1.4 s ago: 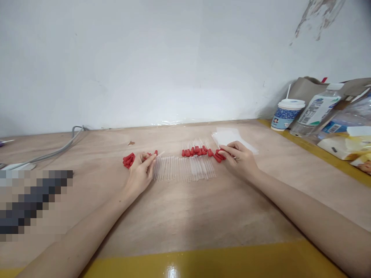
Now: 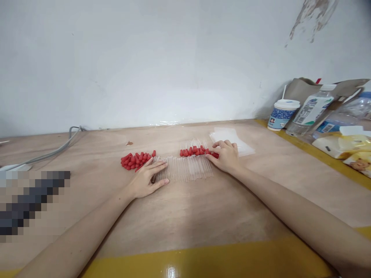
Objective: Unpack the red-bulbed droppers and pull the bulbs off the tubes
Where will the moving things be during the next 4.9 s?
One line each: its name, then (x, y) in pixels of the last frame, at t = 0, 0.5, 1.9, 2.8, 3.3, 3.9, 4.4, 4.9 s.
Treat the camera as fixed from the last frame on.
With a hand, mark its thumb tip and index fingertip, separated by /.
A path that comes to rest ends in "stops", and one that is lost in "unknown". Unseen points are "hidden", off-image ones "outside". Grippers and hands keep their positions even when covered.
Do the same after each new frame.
red rubber bulb: (208, 152) (208, 148) (191, 179) (225, 147) (221, 150) hidden hidden hidden
clear dropper tube: (203, 144) (200, 140) (185, 179) (155, 159) (157, 166) hidden hidden hidden
clear dropper tube: hidden hidden hidden hidden hidden hidden (203, 143) (194, 155)
left hand: (167, 181)/(169, 164) (163, 171)/(164, 154) (179, 183)/(184, 181) (150, 163)/(154, 160) (159, 167)/(158, 164) (157, 165)/(159, 160) (161, 168)/(156, 168) (164, 170)/(165, 157)
right hand: (207, 154)/(208, 153) (211, 151)/(210, 151) (193, 180)/(189, 177) (222, 146)/(226, 145) (220, 149)/(220, 147) (214, 144)/(215, 146) (208, 150)/(210, 152) (202, 155)/(200, 151)

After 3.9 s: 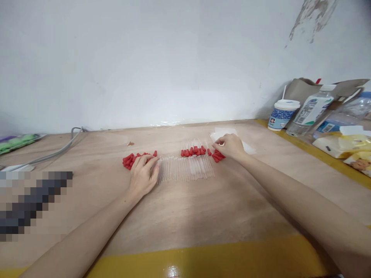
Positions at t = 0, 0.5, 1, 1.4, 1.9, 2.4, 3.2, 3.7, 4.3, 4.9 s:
red rubber bulb: (209, 151) (208, 153) (206, 158) (193, 177) (192, 181) (195, 182) (226, 143) (227, 145) hidden hidden
clear dropper tube: hidden (204, 143) (194, 155) (186, 177) (186, 181) (186, 182) (161, 160) (162, 167) hidden hidden
left hand: (158, 165)/(160, 161) (162, 169)/(157, 168) (165, 170)/(166, 157) (180, 180)/(185, 174) (182, 182)/(186, 180) (180, 184)/(184, 182) (160, 166)/(165, 159) (167, 184)/(172, 167) (159, 170)/(166, 162) (159, 168)/(165, 160)
right hand: (214, 144)/(215, 147) (209, 150)/(211, 152) (203, 155)/(201, 151) (193, 178)/(191, 176) (194, 182)/(190, 180) (195, 184)/(192, 181) (229, 145)/(226, 142) (222, 147)/(223, 144) (207, 145)/(208, 146) (206, 140)/(207, 143)

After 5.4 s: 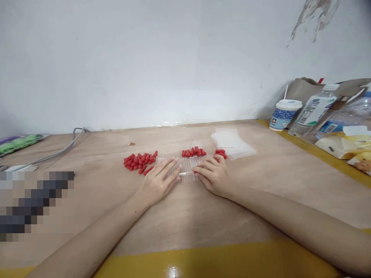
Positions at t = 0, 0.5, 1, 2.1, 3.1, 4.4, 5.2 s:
red rubber bulb: (197, 173) (191, 179) (192, 183) (222, 148) (222, 148) hidden hidden
clear dropper tube: (185, 174) (187, 179) (185, 183) (165, 158) (166, 168) hidden hidden
left hand: (176, 177)/(182, 168) (184, 182)/(187, 177) (181, 184)/(184, 184) (158, 164)/(161, 159) (171, 180)/(173, 167) (168, 175)/(171, 165) (168, 174)/(172, 164)
right hand: (198, 173)/(194, 171) (191, 181)/(188, 176) (192, 184)/(190, 180) (220, 149)/(218, 142) (226, 147)/(226, 147) (200, 149)/(203, 151) (197, 147)/(202, 154)

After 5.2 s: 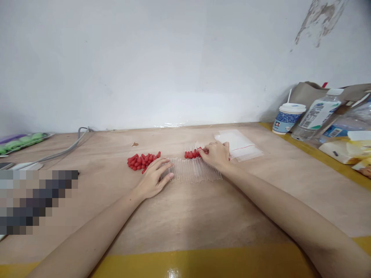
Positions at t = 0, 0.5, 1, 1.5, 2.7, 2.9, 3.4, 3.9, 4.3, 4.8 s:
red rubber bulb: (203, 151) (201, 169) (196, 176) (194, 181) (195, 183) (198, 184) (195, 184) (199, 183) (229, 142) (228, 145)
clear dropper tube: (199, 144) (186, 168) (187, 178) (189, 181) (188, 184) (189, 184) (190, 184) (191, 182) (168, 156) (169, 162)
left hand: (171, 174)/(175, 165) (175, 173)/(181, 161) (186, 180)/(187, 177) (186, 183)/(190, 181) (184, 186)/(188, 185) (185, 184)/(188, 184) (185, 185)/(187, 185) (185, 184)/(187, 183) (162, 163)/(168, 156) (168, 166)/(170, 168)
right hand: (200, 149)/(204, 155) (207, 169)/(204, 167) (198, 183)/(196, 173) (194, 184)/(192, 181) (199, 184)/(197, 184) (194, 187)/(193, 179) (196, 186)/(193, 183) (201, 182)/(197, 179) (231, 145)/(225, 138) (228, 146)/(232, 147)

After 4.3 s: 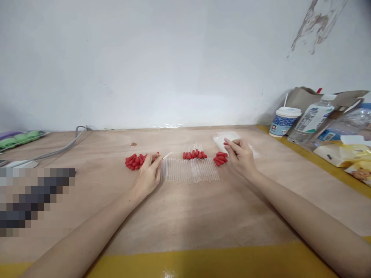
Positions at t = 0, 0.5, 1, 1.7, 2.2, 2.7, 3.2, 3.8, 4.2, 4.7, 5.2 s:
clear dropper tube: (166, 156) (167, 162) (169, 170) hidden hidden hidden hidden hidden hidden hidden hidden
red rubber bulb: hidden hidden hidden (206, 156) (206, 154) (200, 170) (196, 177) (194, 182) (195, 184) (218, 156) (231, 146)
clear dropper tube: hidden hidden hidden hidden (201, 147) (184, 169) (189, 177) (189, 182) (188, 184) (166, 158) (172, 162)
left hand: (160, 164)/(166, 156) (166, 166)/(168, 168) (177, 183)/(179, 167) (173, 180)/(171, 157) (170, 182)/(162, 151) (173, 173)/(178, 161) (186, 180)/(188, 176) (185, 184)/(189, 184) (181, 187)/(187, 186) (159, 161)/(163, 158) (168, 167)/(176, 162)
right hand: (229, 146)/(223, 140) (226, 147)/(230, 148) (227, 148)/(226, 152) (206, 155)/(209, 156) (205, 153)/(206, 156) (206, 170)/(202, 168) (194, 182)/(193, 172) (195, 184)/(193, 182) (197, 185)/(193, 184) (221, 159)/(218, 155) (233, 148)/(233, 146)

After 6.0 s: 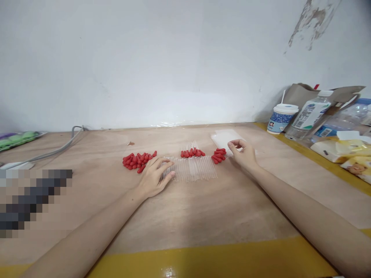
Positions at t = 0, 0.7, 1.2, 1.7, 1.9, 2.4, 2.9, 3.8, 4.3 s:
red rubber bulb: hidden (201, 153) (212, 158) (196, 173) (193, 178) (193, 181) (200, 178) (226, 162) (225, 161)
clear dropper tube: hidden (196, 146) (197, 154) (186, 175) (188, 178) (187, 181) (187, 179) (170, 159) (172, 164)
left hand: (173, 172)/(176, 164) (173, 172)/(175, 164) (172, 170)/(178, 158) (182, 177)/(186, 174) (184, 180)/(188, 176) (183, 181)/(187, 182) (177, 180)/(181, 181) (167, 167)/(170, 169) (172, 169)/(174, 170)
right hand: (230, 144)/(229, 145) (198, 153)/(202, 157) (211, 159)/(209, 158) (202, 177)/(197, 171) (193, 182)/(189, 174) (195, 182)/(191, 180) (205, 178)/(199, 178) (231, 164)/(229, 163) (226, 163)/(228, 164)

